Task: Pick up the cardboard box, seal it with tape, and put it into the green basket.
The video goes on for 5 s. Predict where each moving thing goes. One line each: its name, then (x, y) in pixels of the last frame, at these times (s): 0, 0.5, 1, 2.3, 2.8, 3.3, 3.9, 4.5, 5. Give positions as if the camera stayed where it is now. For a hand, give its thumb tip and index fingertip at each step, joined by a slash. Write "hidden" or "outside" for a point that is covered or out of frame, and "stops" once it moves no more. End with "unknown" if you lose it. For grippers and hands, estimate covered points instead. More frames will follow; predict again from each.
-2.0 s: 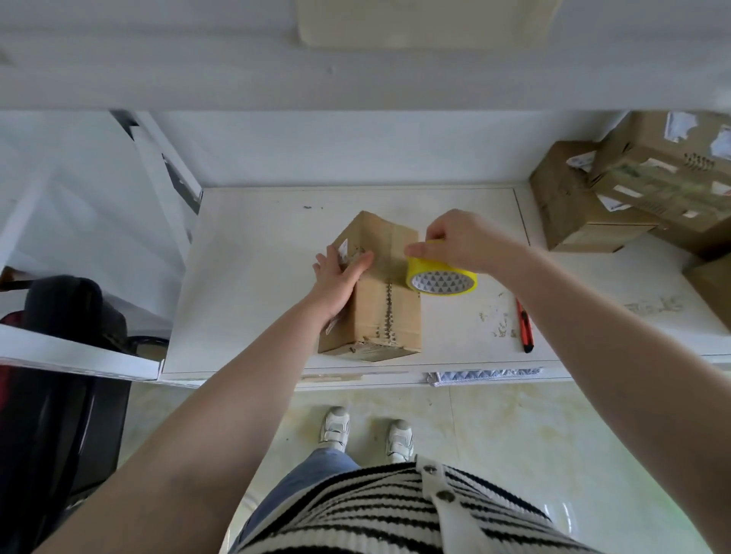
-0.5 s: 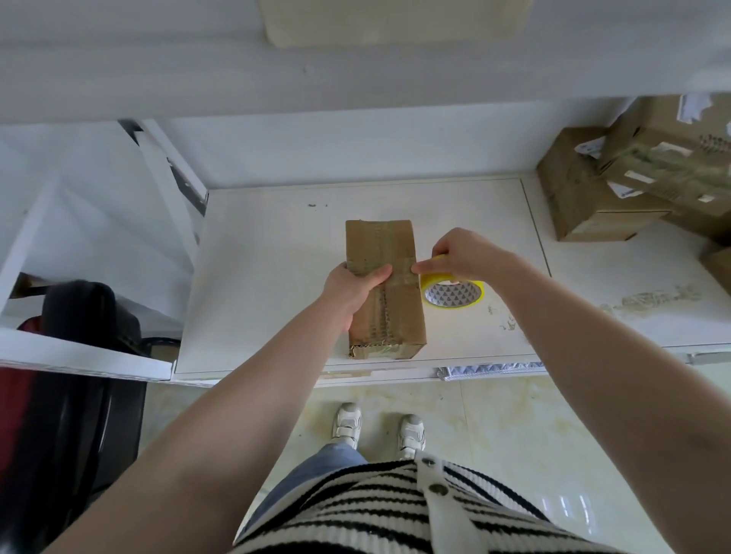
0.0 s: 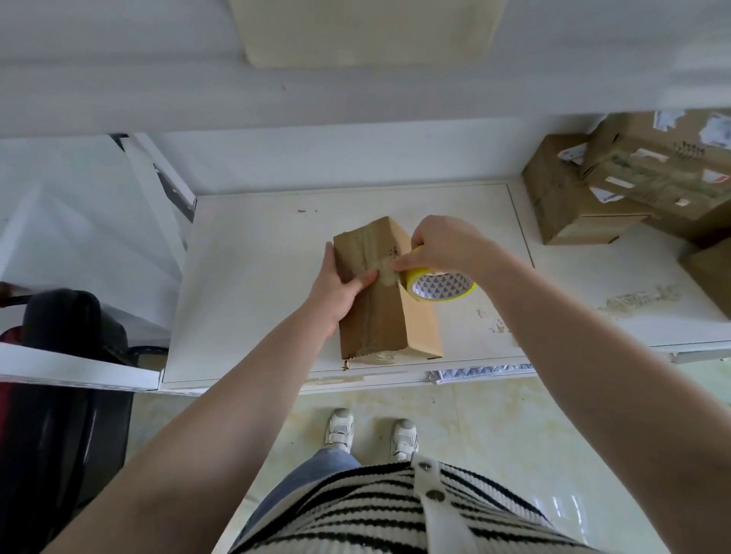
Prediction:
cardboard box with white labels and a dark hole: (385, 294) (375, 297) (357, 306) (374, 299) stops
yellow roll of packing tape: (440, 282) (422, 283) (375, 295) (447, 293) (454, 291) (468, 298) (455, 297) stops
red and black utility knife: (505, 316) (505, 316) (505, 316) (505, 316) (505, 316) (505, 316) (539, 289) (461, 254) (463, 302)
left hand: (378, 268)/(346, 245) (385, 258)/(318, 246) (326, 279)/(337, 285) (391, 266)/(370, 226) (399, 267)/(377, 231) (415, 278)/(378, 233) (415, 278)/(379, 232) (416, 279)/(380, 234) (407, 277)/(370, 231)
right hand: (390, 260)/(426, 263) (390, 250)/(423, 267) (345, 261)/(380, 273) (408, 277)/(442, 284) (412, 275)/(442, 279) (425, 282)/(458, 291) (505, 291)/(526, 288) (424, 242)/(421, 250) (434, 285)/(439, 299)

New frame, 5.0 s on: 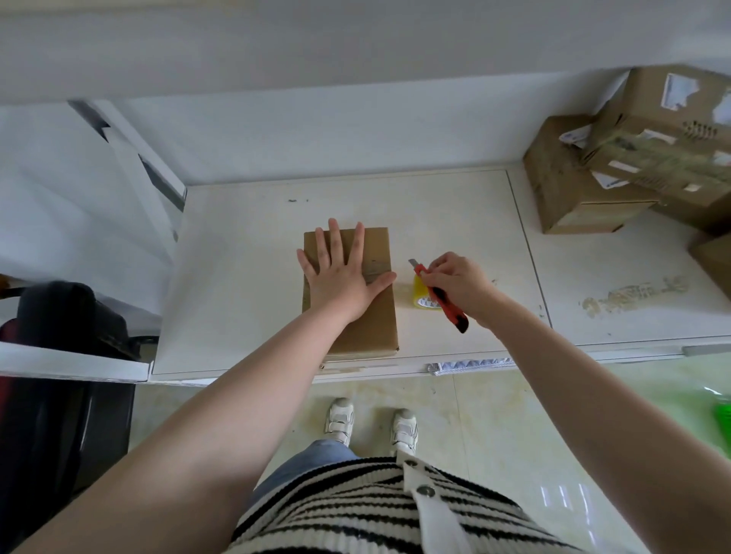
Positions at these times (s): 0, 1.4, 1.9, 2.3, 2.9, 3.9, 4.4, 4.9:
yellow roll of packing tape: (427, 292) (441, 295) (451, 296) (430, 286) (426, 295) (426, 275) (447, 284) (433, 295)
red and black utility knife: (440, 297) (481, 305) stops
left hand: (394, 269)/(356, 221) (393, 270)/(356, 222) (415, 263)/(396, 225) (424, 257)/(416, 262) (427, 256)/(418, 259) (407, 237)/(405, 239) (431, 252)/(425, 253) (337, 275)/(296, 268)
right hand: (422, 277)/(427, 291) (411, 277)/(409, 282) (455, 273)/(448, 265) (427, 268)/(434, 238) (436, 262)/(433, 250) (453, 256)/(436, 259) (472, 270)/(466, 270) (432, 264)/(426, 250)

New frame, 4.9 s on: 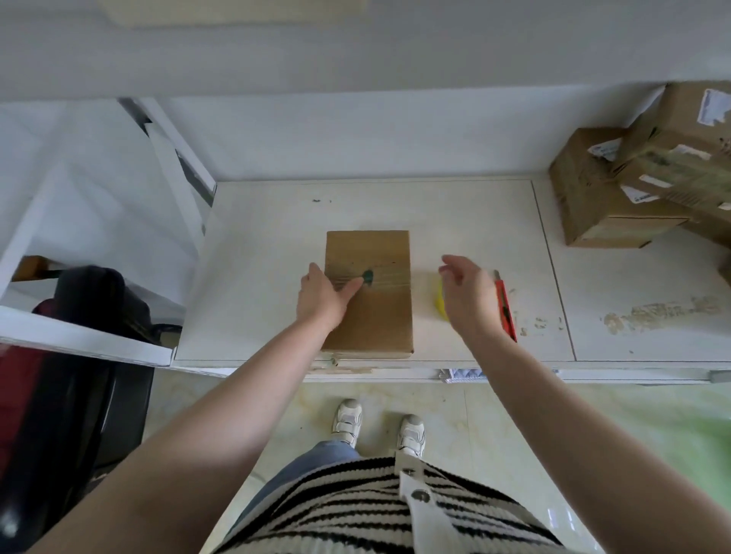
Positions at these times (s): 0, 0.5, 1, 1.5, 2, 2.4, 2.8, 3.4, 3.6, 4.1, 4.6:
cardboard box with white labels and a dark hole: (368, 291) (368, 290) (369, 291) (372, 290) (381, 286) (377, 286) (378, 266) (403, 287) (423, 310) outside outside
yellow roll of packing tape: (452, 299) (468, 295) stops
left hand: (358, 275)/(317, 266) (357, 275)/(335, 282) (355, 278)/(319, 263) (387, 262)/(367, 222) (385, 249)/(353, 245) (378, 261)/(367, 254) (339, 250)/(370, 261) (395, 268)/(394, 264) (416, 289)/(418, 285) outside/(717, 432) outside
right hand: (453, 269)/(447, 255) (400, 289)/(405, 275) (402, 278)/(400, 281) (401, 279)/(399, 290) (387, 271)/(419, 245) (389, 268)/(392, 251) (406, 251)/(405, 261) (414, 272)/(433, 267) (439, 301)/(456, 297) outside outside

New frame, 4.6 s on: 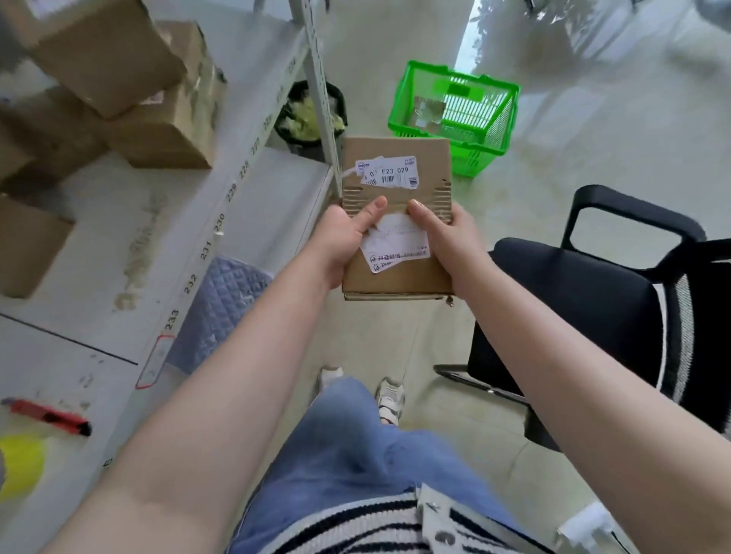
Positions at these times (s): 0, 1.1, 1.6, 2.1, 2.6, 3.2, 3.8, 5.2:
cardboard box with white labels and a dark hole: (397, 218) (498, 22) (479, 83) (460, 124) (457, 127) (468, 62) (468, 62) hidden
cardboard box with a tear showing pink: (97, 51) (97, 51) (97, 51) (97, 51) (97, 51) (97, 51) (97, 51) outside
left hand: (385, 202)/(385, 213) (497, 3)/(492, 16) (475, 71)/(458, 80) (453, 120)/(426, 105) (450, 121)/(424, 107) (430, 71)/(432, 76) (286, 48)/(297, 46) outside
right hand: (408, 203)/(412, 202) (508, 8)/(506, 17) (485, 74)/(486, 79) (463, 122)/(467, 126) (459, 127)/(468, 134) (454, 65)/(455, 68) (307, 2)/(310, 6) outside

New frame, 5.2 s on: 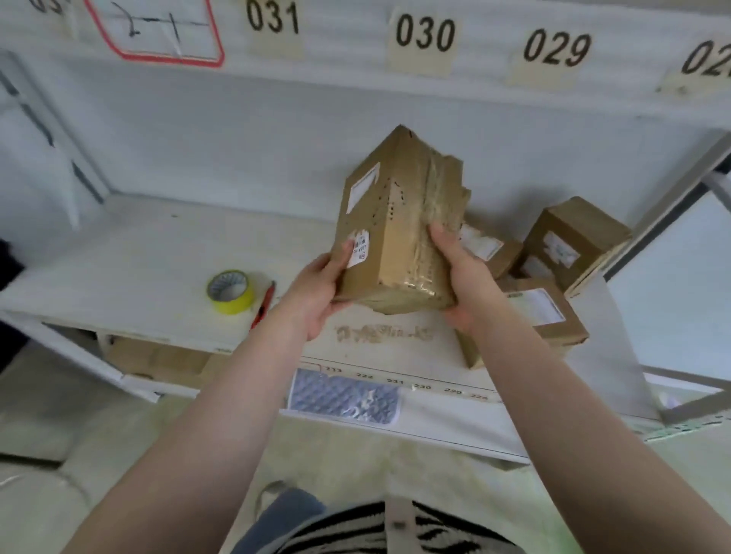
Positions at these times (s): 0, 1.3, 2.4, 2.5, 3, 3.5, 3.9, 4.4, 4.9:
yellow roll of packing tape: (231, 292) (241, 294) (192, 258) (185, 259) (182, 261) (224, 278) (228, 282) (222, 279) (229, 283)
cardboard box with a tear showing pink: (400, 223) (127, 263) (154, 264) stops
left hand: (356, 239)/(354, 252) (121, 250)/(139, 259) (123, 233)/(132, 222) (121, 235)/(135, 221) (118, 221)/(109, 222) (136, 243)/(118, 250) (146, 252)/(140, 258) (150, 256)/(145, 262) (140, 250)/(136, 266)
right hand: (427, 227)/(420, 234) (221, 272)/(228, 272) (145, 248)/(138, 247) (117, 239)/(115, 241) (115, 241)/(125, 250) (158, 236)/(183, 246) (163, 236)/(191, 245) (166, 238)/(177, 242) (169, 239)/(191, 248)

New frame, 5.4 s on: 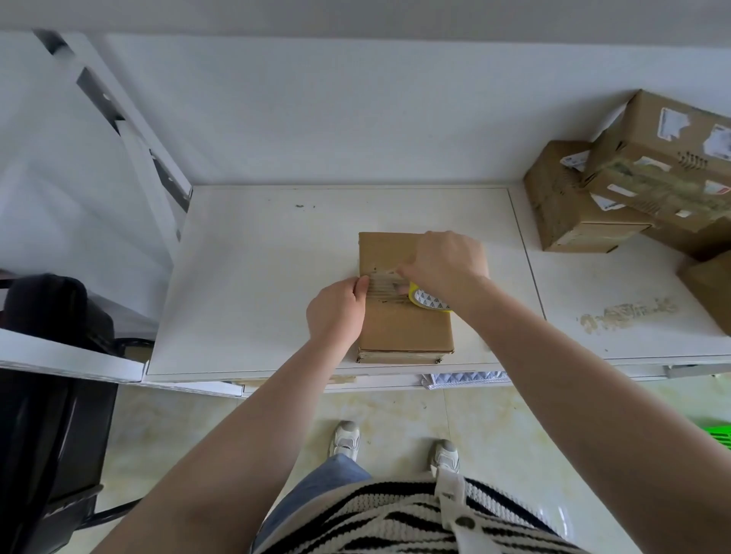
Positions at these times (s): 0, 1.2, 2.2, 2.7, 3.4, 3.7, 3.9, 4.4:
yellow roll of packing tape: (436, 290) (435, 291) (484, 299) (476, 310) (476, 311) (475, 311) (475, 311) (467, 311)
left hand: (358, 274)/(355, 303) (363, 275)/(355, 304) (359, 276)/(352, 306) (364, 277)/(357, 298) (425, 269)/(406, 228) (442, 235)/(423, 193) (421, 265)/(406, 227) (418, 279)/(400, 240)
right hand: (404, 259)/(430, 268) (403, 255)/(430, 269) (433, 275)/(474, 282) (429, 283)/(465, 297) (429, 282)/(464, 295) (433, 282)/(465, 296) (429, 282)/(466, 295) (429, 282)/(460, 299)

